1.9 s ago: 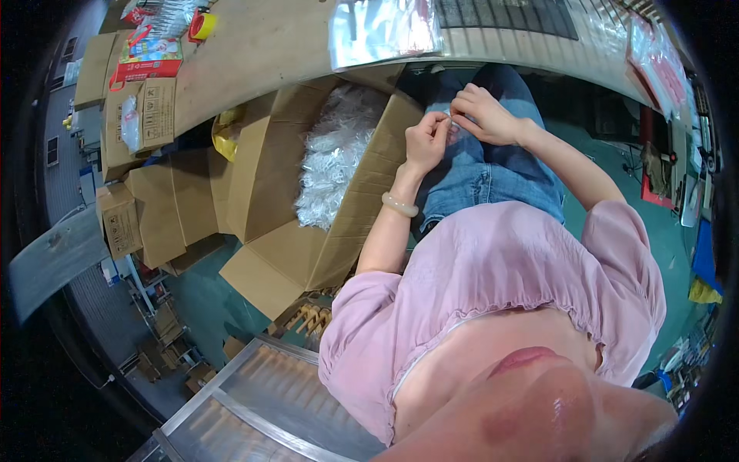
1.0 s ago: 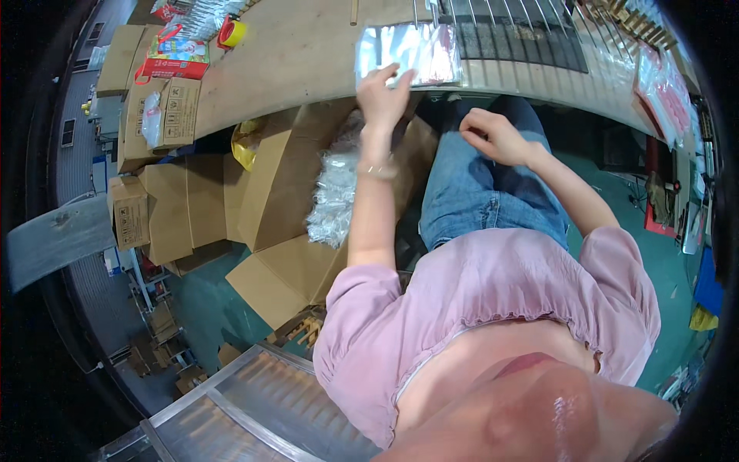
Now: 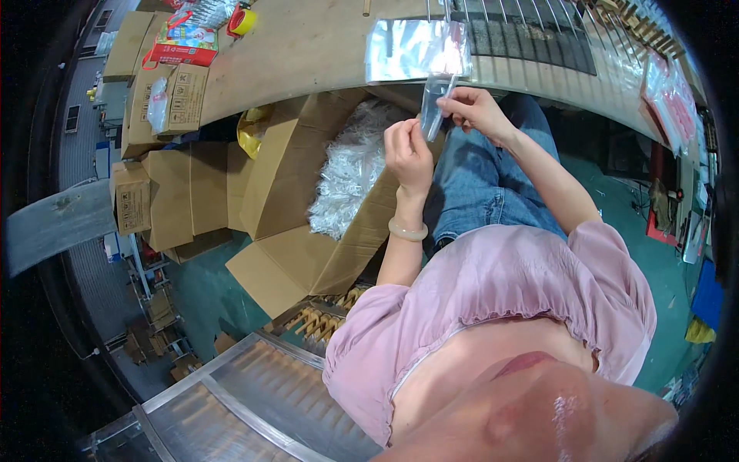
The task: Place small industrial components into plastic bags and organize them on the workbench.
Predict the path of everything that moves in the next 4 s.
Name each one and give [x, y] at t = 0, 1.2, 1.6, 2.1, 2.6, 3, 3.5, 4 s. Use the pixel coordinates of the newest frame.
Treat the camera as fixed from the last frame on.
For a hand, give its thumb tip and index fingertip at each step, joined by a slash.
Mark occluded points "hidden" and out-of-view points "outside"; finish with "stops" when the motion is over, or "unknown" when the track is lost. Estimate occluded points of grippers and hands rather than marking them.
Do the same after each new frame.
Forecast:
clear zip bag: [434, 107] [469, 132] [472, 125] [475, 113] [466, 105] [436, 111] [427, 132] [452, 126]
bunch of small white components: hidden hidden hidden hidden hidden hidden outside [466, 101]
left hand: [416, 126]/[416, 123] [463, 112]/[462, 110] [485, 132]/[471, 116] [472, 112]/[473, 110] [450, 105]/[449, 101] [419, 110]/[417, 105] [411, 130]/[411, 127] [432, 106]/[431, 101]
right hand: [442, 105]/[442, 111] [481, 124]/[475, 118] [477, 124]/[481, 129] [480, 107]/[483, 118] [495, 121]/[477, 98] [469, 72]/[472, 43] [422, 3]/outside [462, 98]/[456, 81]

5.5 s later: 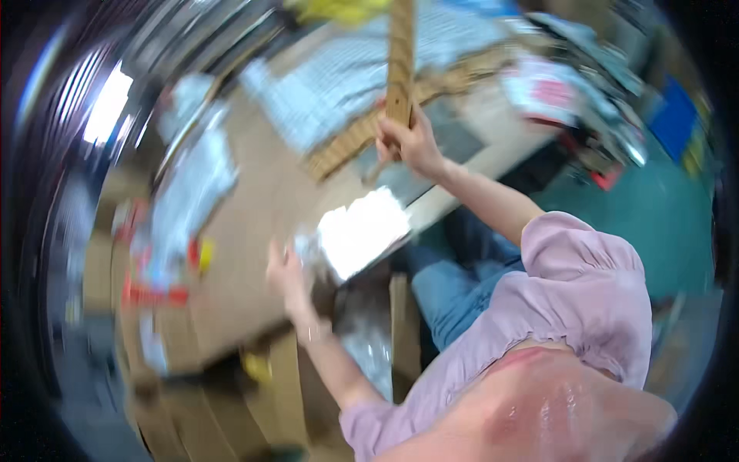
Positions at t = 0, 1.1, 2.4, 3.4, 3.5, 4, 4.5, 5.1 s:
wooden rack of white components: hidden [275, 131] [284, 148] [263, 286] [291, 297] [453, 198] [453, 164] [430, 153]
bunch of small white components: [306, 248] hidden [294, 259] stops
left hand: [291, 249]/[278, 243] [381, 212]/[363, 213] [388, 222]/[371, 218] [295, 388]/[278, 368] [299, 408]/[281, 386] [338, 240]/[342, 242] [393, 201]/[394, 221] [374, 210]/[378, 206]

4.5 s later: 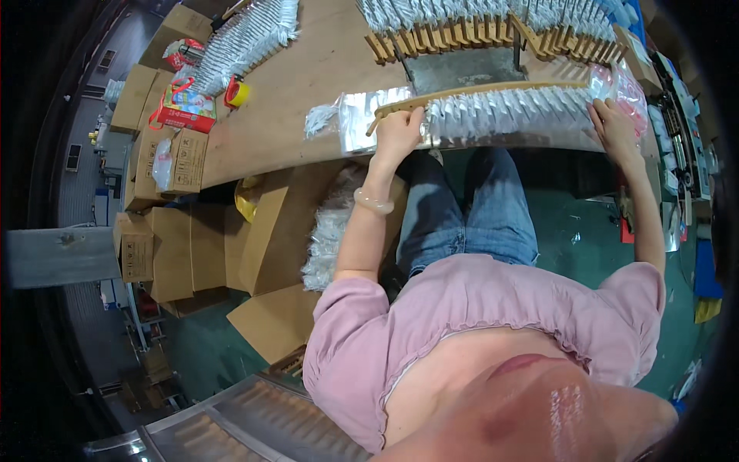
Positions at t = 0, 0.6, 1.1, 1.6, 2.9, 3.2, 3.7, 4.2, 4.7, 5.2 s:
clear zip bag: [323, 120] [323, 120] [323, 120] [328, 119] [440, 196] [471, 176] [468, 179] [463, 182] [464, 186] [460, 188]
wooden rack of white components: [491, 107] [480, 87] [459, 50] [423, 101] stops
bunch of small white components: hidden hidden hidden [548, 64] [556, 81] [531, 153] [473, 174] [468, 180] [466, 185] [461, 188]
left hand: [424, 110]/[418, 128] [404, 110]/[410, 108] [379, 78]/[386, 78] [366, 120]/[363, 115] [427, 200]/[431, 193] [463, 190]/[465, 187] [454, 190]/[465, 187] [449, 195]/[460, 191] [448, 200]/[459, 196] [445, 201]/[453, 196]
right hand: [590, 109]/[599, 113] [568, 98]/[572, 101] [550, 64]/[556, 67] [550, 84]/[558, 74] [551, 84]/[556, 68] [533, 153]/[531, 134] [484, 179]/[481, 171] [480, 180]/[472, 173] [480, 184]/[476, 179] [481, 190]/[475, 183]

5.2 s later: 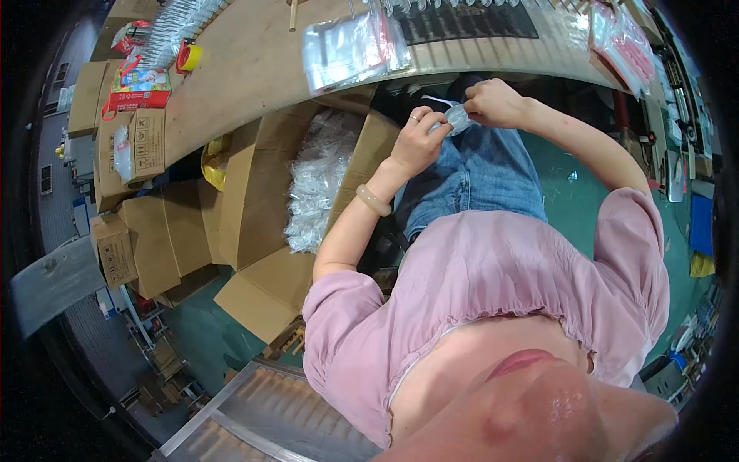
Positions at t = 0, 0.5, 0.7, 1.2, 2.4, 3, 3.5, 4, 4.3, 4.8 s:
clear zip bag: [456, 119] [457, 122] [457, 117] [451, 118] [434, 118] [449, 136] [436, 143] hidden hidden hidden
bunch of small white components: [457, 119] [457, 123] [457, 117] [451, 119] [434, 121] [449, 138] hidden hidden hidden hidden
clear zip bag: hidden hidden hidden hidden hidden hidden hidden hidden [354, 53] [411, 103]
left hand: [440, 135]/[450, 129] [444, 137]/[447, 132] [439, 132]/[438, 126] [432, 128]/[430, 123] [410, 122]/[406, 117] [428, 130]/[431, 133] [424, 134]/[426, 135] [317, 109]/[303, 101] [354, 48]/[351, 48] [393, 117]/[391, 113]
right hand: [480, 121]/[472, 114] [495, 124]/[494, 118] [492, 119]/[488, 113] [485, 118]/[483, 112] [461, 106]/[461, 102] [463, 123]/[464, 116] [443, 135]/[445, 133] [460, 119]/[461, 117] [440, 128]/[440, 127] [422, 107]/[419, 111]

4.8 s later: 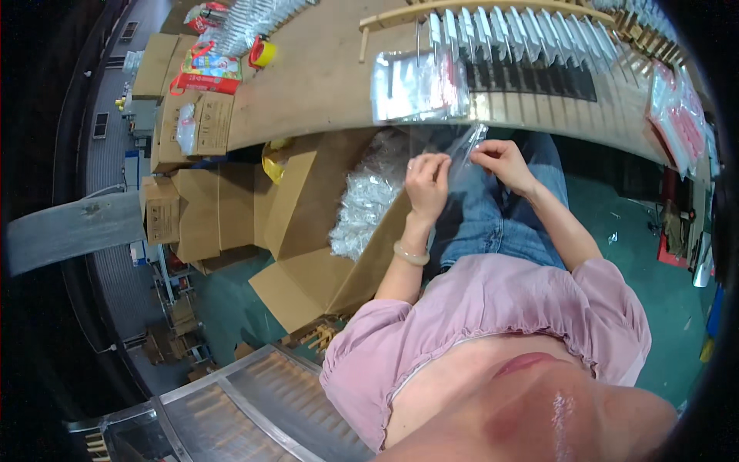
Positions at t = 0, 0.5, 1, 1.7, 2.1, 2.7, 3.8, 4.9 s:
clear zip bag: [464, 150] [516, 152] [526, 149] [516, 164] [517, 165] [537, 162] [537, 164] [512, 166]
bunch of small white components: hidden hidden hidden [588, 39] [594, 46] [548, 160] [540, 164] [513, 169]
left hand: [445, 161]/[443, 158] [517, 157]/[519, 154] [507, 144]/[504, 144] [491, 158]/[489, 156] [495, 153]/[493, 147] [527, 150]/[526, 147] [527, 154]/[527, 151] [488, 171]/[492, 159]
right hand: [474, 156]/[471, 158] [521, 149]/[522, 158] [550, 159]/[549, 137] [566, 32]/[588, 32] [583, 44]/[591, 41] [552, 171]/[548, 153] [553, 179]/[542, 152] [541, 170]/[536, 160]

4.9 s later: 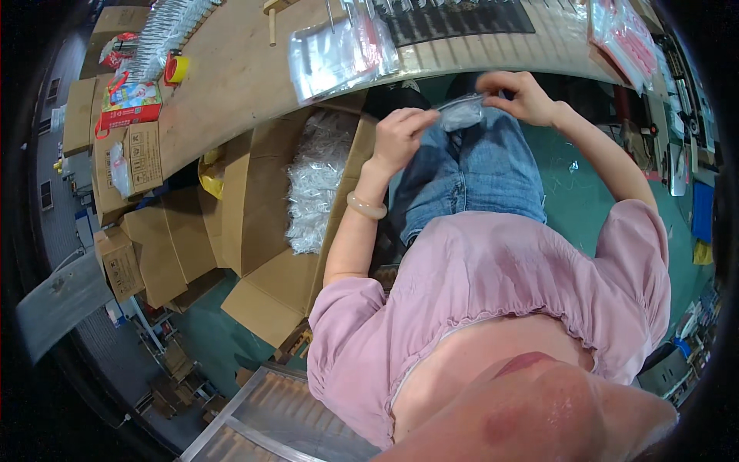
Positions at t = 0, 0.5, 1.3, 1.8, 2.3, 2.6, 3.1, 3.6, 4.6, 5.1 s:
clear zip bag: [460, 112] [422, 113] [421, 153] [390, 153] hidden hidden hidden hidden hidden hidden
bunch of small white components: [461, 115] [422, 112] [421, 155] [391, 155] hidden hidden hidden hidden hidden hidden
clear zip bag: hidden hidden hidden hidden hidden [343, 57] [412, 107] [449, 108] [455, 109] [457, 113]
left hand: [434, 123]/[436, 110] [396, 119]/[395, 117] [404, 147]/[405, 147] [372, 143]/[372, 142] [296, 132]/[282, 125] [348, 46]/[340, 47] [401, 117]/[396, 114] [448, 108]/[447, 105] [428, 108]/[425, 105] [430, 109]/[427, 106]
right hand: [491, 110]/[484, 101] [457, 110]/[459, 108] [433, 141]/[431, 137] [397, 140]/[397, 135] [431, 106]/[432, 105] [423, 129]/[424, 128] [424, 106]/[423, 112] [446, 109]/[452, 110] outside outside

